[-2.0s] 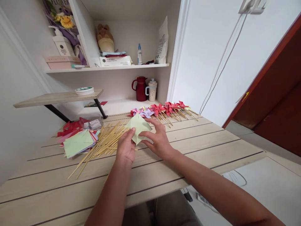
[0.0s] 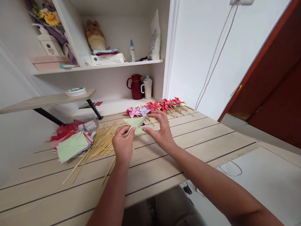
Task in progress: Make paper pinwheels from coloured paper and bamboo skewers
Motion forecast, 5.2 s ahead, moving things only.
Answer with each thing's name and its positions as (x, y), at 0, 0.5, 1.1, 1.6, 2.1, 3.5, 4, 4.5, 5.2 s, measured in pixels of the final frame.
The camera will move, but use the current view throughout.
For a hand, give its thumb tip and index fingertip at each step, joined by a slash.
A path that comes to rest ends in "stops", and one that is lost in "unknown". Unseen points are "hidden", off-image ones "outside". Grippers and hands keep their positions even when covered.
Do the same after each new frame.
light green paper pinwheel: (137, 124) (139, 128) (144, 127) (144, 129) (142, 131) (136, 128) (138, 127) stops
left hand: (135, 128)/(134, 127) (139, 130)/(141, 130) (135, 125)/(138, 125) (144, 130)/(140, 132) (142, 130)/(139, 133) (136, 128)/(133, 132) stops
right hand: (142, 128)/(145, 118) (141, 131)/(143, 130) (146, 126)/(145, 125) (144, 130)/(143, 128) (144, 126)/(145, 127) (140, 132)/(141, 133) (141, 132)/(142, 134) stops

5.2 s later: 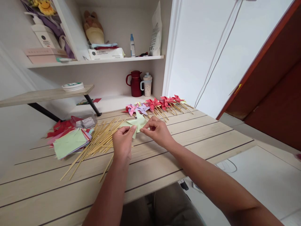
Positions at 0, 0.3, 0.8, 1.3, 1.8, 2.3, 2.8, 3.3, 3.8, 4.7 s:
light green paper pinwheel: (138, 123) (139, 123) (139, 124) (141, 124) (143, 127) (146, 120) (144, 125) (137, 126) (131, 125) (137, 123)
left hand: (138, 125)/(135, 128) (139, 125)/(135, 129) (139, 126)/(136, 130) (137, 126)/(137, 130) (140, 127)/(141, 130) (141, 123)/(134, 119) (144, 126)/(141, 124) (136, 125)/(135, 125) (129, 124)/(128, 123) (137, 125)/(135, 124)
right hand: (140, 130)/(143, 132) (140, 130)/(144, 132) (140, 131)/(143, 132) (143, 125)/(149, 105) (144, 128)/(143, 128) (147, 123)/(146, 122) (144, 127)/(145, 126) (145, 123)/(145, 113) (143, 129)/(137, 123) (141, 127)/(144, 130)

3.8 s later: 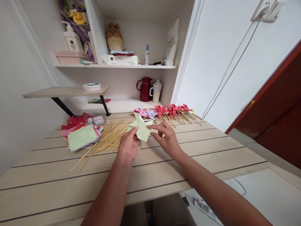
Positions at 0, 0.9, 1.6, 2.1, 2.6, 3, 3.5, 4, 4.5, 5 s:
light green paper pinwheel: (141, 127) (148, 126) (149, 127) (149, 125) (151, 127) stops
left hand: (139, 127)/(138, 125) (148, 128)/(145, 127) (150, 129)/(146, 130) (149, 127)/(145, 128) (152, 128)/(147, 129) (152, 128)/(147, 129) (153, 129)/(147, 131) (152, 129)/(147, 131) (151, 129)/(145, 131) (153, 130)/(147, 130)
right hand: (152, 132)/(148, 127) (151, 130)/(154, 134) (151, 130)/(155, 134) (157, 125)/(156, 123) (150, 131)/(150, 129) (151, 131)/(154, 132) stops

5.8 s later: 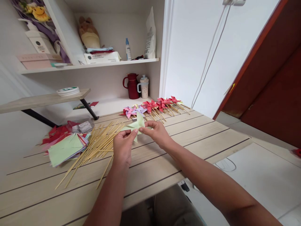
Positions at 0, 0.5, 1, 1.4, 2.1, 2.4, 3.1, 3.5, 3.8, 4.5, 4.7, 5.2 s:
light green paper pinwheel: (139, 126) (139, 125) (139, 125) (141, 124) (138, 130) (138, 131) (131, 127) (107, 123) (108, 125) (110, 127) (113, 126) (117, 126)
left hand: (139, 129)/(135, 131) (139, 129)/(136, 130) (140, 128)/(136, 130) (135, 130)/(122, 120) (139, 134)/(137, 131) (138, 133)/(137, 133) (131, 129)/(126, 130) (110, 124)/(105, 127) (110, 126)/(106, 128) (112, 127)/(108, 132) (115, 128)/(112, 130) (119, 127)/(115, 129)
right hand: (139, 129)/(143, 131) (139, 129)/(142, 130) (140, 129)/(143, 131) (144, 127)/(146, 128) (141, 131)/(142, 132) (141, 132)/(141, 132) (149, 118)/(150, 111) (144, 123)/(143, 123) (142, 122)/(141, 123) (140, 123)/(139, 124) (140, 121)/(141, 123) (140, 119)/(143, 122)

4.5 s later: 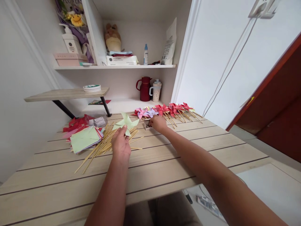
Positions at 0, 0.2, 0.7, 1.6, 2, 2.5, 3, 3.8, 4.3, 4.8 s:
light green paper pinwheel: (126, 124) (129, 124) (133, 124) (135, 124) (137, 124) (138, 125) (135, 125) (133, 124) (133, 125) (139, 126)
left hand: (128, 125)/(124, 128) (130, 125)/(127, 127) (134, 125)/(130, 126) (136, 125)/(132, 126) (137, 126)/(134, 126) (138, 127)/(135, 126) (135, 127)/(132, 126) (133, 128)/(131, 126) (133, 127)/(132, 126) (138, 128)/(136, 127)
right hand: (151, 124)/(150, 125) (151, 123)/(152, 124) (152, 120)/(154, 124) (150, 120)/(151, 123) (154, 138)/(155, 139) (155, 128)/(154, 132) (147, 121)/(149, 122) (148, 124)/(148, 125) (153, 134)/(152, 135) (158, 137)/(156, 138)

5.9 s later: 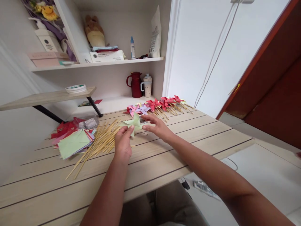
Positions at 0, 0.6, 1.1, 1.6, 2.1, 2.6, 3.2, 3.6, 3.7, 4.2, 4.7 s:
light green paper pinwheel: (134, 124) (141, 123) (143, 123) (143, 122) (143, 122) (142, 123) (137, 123) (132, 122) stops
left hand: (136, 125)/(132, 127) (141, 127)/(138, 129) (142, 127)/(139, 129) (146, 128)/(142, 125) (143, 128)/(139, 127) (143, 127)/(140, 126) (137, 126)/(133, 127) (132, 125)/(128, 126) stops
right hand: (142, 127)/(141, 117) (141, 128)/(140, 126) (142, 127)/(143, 127) (143, 126)/(145, 127) (143, 126)/(144, 125) (142, 126)/(143, 125) (147, 120)/(147, 121) (150, 133)/(148, 132) (149, 134)/(148, 133) stops

